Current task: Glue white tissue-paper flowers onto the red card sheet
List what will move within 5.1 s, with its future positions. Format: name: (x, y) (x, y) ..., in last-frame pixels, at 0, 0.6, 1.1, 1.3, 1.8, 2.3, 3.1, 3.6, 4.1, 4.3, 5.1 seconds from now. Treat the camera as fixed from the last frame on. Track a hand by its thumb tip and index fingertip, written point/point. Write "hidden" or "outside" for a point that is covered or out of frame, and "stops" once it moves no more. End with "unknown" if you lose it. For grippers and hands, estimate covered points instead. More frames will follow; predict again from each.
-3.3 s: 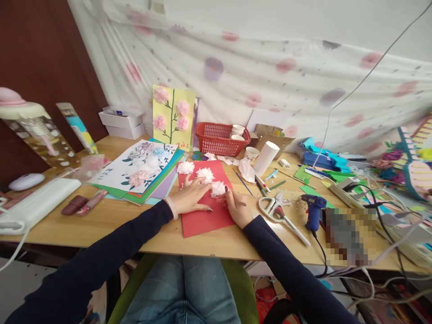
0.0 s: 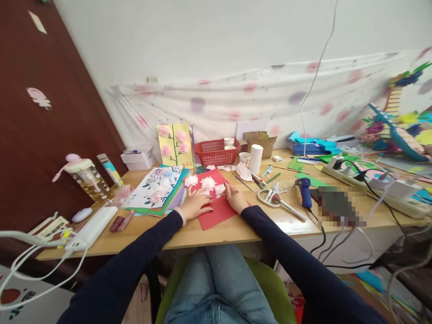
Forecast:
wooden pencil: (234, 191) (233, 193) (231, 194) (229, 193) (237, 189) (244, 181) (242, 187) (241, 187) (244, 181) (245, 183) (242, 189)
small white tissue square: hidden hidden hidden hidden hidden hidden hidden (172, 179) (188, 182) (203, 186) (225, 197)
left hand: (213, 209)/(213, 204) (211, 207)/(212, 204) (211, 206)/(213, 204) (211, 206)/(213, 204) (210, 206)/(213, 205) (174, 180)/(176, 181) (163, 185)/(167, 175) (173, 177)/(173, 177) (189, 177)/(187, 176) (204, 182)/(203, 180) (220, 191)/(223, 187)
right hand: (222, 183)/(222, 180) (221, 185)/(223, 196) (221, 187)/(223, 197) (220, 189)/(223, 197) (229, 178)/(228, 192) (235, 172)/(237, 185) (231, 180)/(230, 191) (232, 178)/(229, 190) (232, 174)/(233, 188) (235, 175)/(236, 188) (230, 184)/(233, 195)

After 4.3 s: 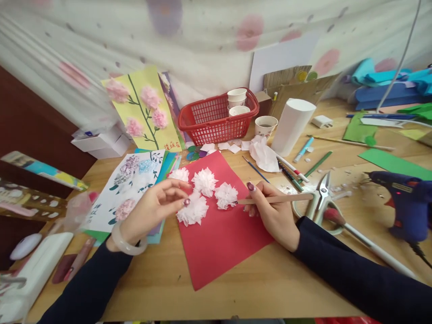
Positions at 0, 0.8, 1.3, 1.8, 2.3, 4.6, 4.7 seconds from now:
wooden pencil: (274, 200) (267, 211) (257, 213) (268, 204) (255, 207) (274, 206) (275, 207)
small white tissue square: (191, 198) (232, 209) (230, 210) (230, 211) (232, 210) (229, 212) (229, 212)
left hand: (189, 200)/(189, 189) (222, 202)/(228, 195) (228, 225)/(217, 186) (231, 226)/(217, 185) (231, 226)/(218, 186) (134, 167)/(135, 170) (135, 167)/(135, 169)
right hand: (251, 184)/(252, 206) (241, 198)/(246, 215) (233, 200)/(243, 215) (243, 190)/(245, 209) (233, 197)/(244, 211) (250, 193)/(251, 216) (249, 193)/(250, 215)

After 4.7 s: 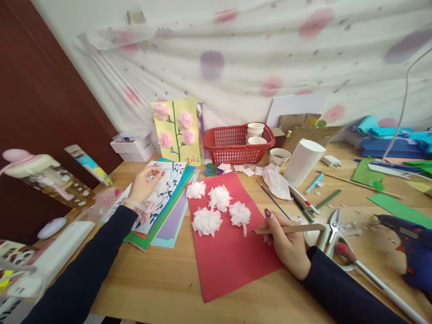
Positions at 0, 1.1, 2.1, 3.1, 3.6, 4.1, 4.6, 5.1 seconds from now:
wooden pencil: (288, 229) (289, 231) (270, 230) (268, 232) (270, 229) (271, 231) (263, 231) (273, 221)
small white tissue square: (163, 173) (235, 257) (231, 259) hidden hidden hidden hidden hidden
left hand: (163, 173)/(162, 174) (238, 249)/(234, 250) (235, 253)/(232, 255) (239, 251)/(235, 207) (241, 252)/(235, 208) (239, 251)/(233, 209) (240, 250)/(234, 209) (238, 249)/(234, 205)
right hand: (265, 213)/(263, 234) (266, 213)/(264, 234) (251, 214)/(259, 232) (248, 219)/(256, 236) (249, 216)/(254, 231) (247, 219)/(252, 235) (241, 218)/(250, 234) (256, 205)/(253, 224)

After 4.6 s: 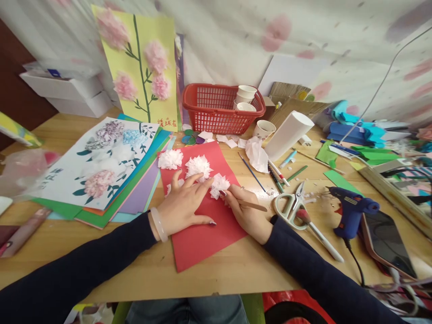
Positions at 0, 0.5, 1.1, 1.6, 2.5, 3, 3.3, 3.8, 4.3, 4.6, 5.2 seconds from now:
wooden pencil: (244, 202) (255, 193) (241, 199) (260, 188) (260, 188) (253, 188) (263, 192) (251, 195) (247, 202) (261, 198) (249, 200)
small white tissue square: hidden hidden hidden hidden (145, 162) (222, 210) (223, 201) (223, 189) hidden hidden hidden
left hand: (217, 220)/(214, 181) (215, 219)/(215, 177) (215, 222)/(214, 179) (131, 155)/(139, 153) (143, 160)/(135, 159) (218, 203)/(218, 206) (217, 194)/(217, 196) (212, 205)/(213, 183) (214, 210)/(211, 181) stops
right hand: (223, 190)/(229, 205) (241, 178)/(233, 196) (223, 186)/(229, 202) (243, 174)/(235, 194) (248, 173)/(237, 193) (241, 175)/(232, 192) (252, 176)/(238, 196) (234, 185)/(231, 201) (225, 188)/(232, 203) (243, 181)/(235, 199) (227, 187)/(234, 204)

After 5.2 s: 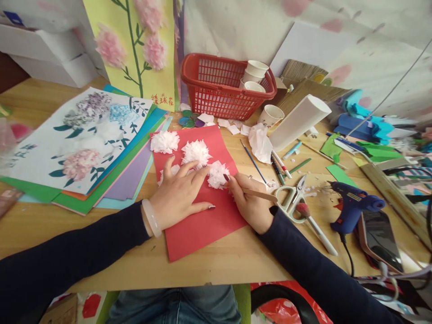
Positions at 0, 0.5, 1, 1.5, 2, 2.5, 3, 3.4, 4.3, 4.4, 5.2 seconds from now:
wooden pencil: (251, 192) (266, 178) (271, 176) (269, 175) (268, 175) (259, 186) (267, 186) (258, 191) (251, 193) (260, 195) (247, 199)
small white tissue square: hidden hidden hidden hidden (88, 99) (208, 194) (221, 186) (223, 186) hidden hidden hidden
left hand: (213, 201)/(211, 170) (212, 201)/(210, 169) (100, 119)/(110, 116) (107, 108)/(105, 105) (100, 111)/(91, 91) (205, 196)/(209, 180) (220, 187)/(225, 175) (212, 202)/(217, 171) (213, 208)/(212, 166) stops
right hand: (227, 177)/(233, 194) (257, 159)/(244, 180) (255, 158)/(244, 181) (252, 159)/(241, 184) (252, 159)/(239, 181) (243, 171)/(234, 190) (251, 168)/(237, 189) (239, 175)/(229, 192) (230, 178)/(229, 194) (237, 178)/(231, 193) (221, 184)/(230, 200)

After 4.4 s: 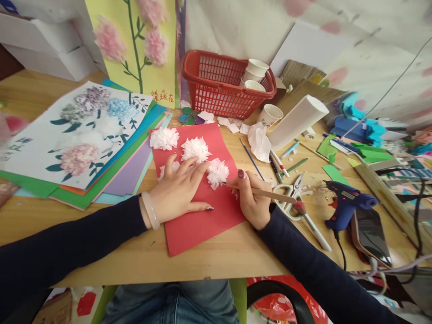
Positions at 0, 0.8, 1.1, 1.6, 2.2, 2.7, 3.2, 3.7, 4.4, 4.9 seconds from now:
wooden pencil: (259, 192) (246, 196) (243, 188) (263, 179) (271, 178) (268, 179) (266, 179) (265, 180) (260, 186) (249, 192)
small white tissue square: hidden hidden hidden hidden hidden hidden hidden (94, 129) (221, 186) (221, 181)
left hand: (212, 204)/(211, 164) (211, 203)/(210, 165) (210, 202)/(211, 164) (199, 186)/(205, 162) (98, 137)/(92, 131) (78, 132)/(78, 135) (64, 125)/(64, 124) (95, 137)/(89, 133) (216, 184)/(212, 188) (212, 203)/(216, 164)
right hand: (237, 175)/(230, 190) (221, 180)/(229, 197) (221, 176)/(226, 192) (254, 161)/(240, 180) (258, 160)/(243, 178) (254, 161)/(241, 180) (252, 161)/(239, 180) (251, 162)/(240, 182) (250, 169)/(235, 187) (230, 176)/(231, 194)

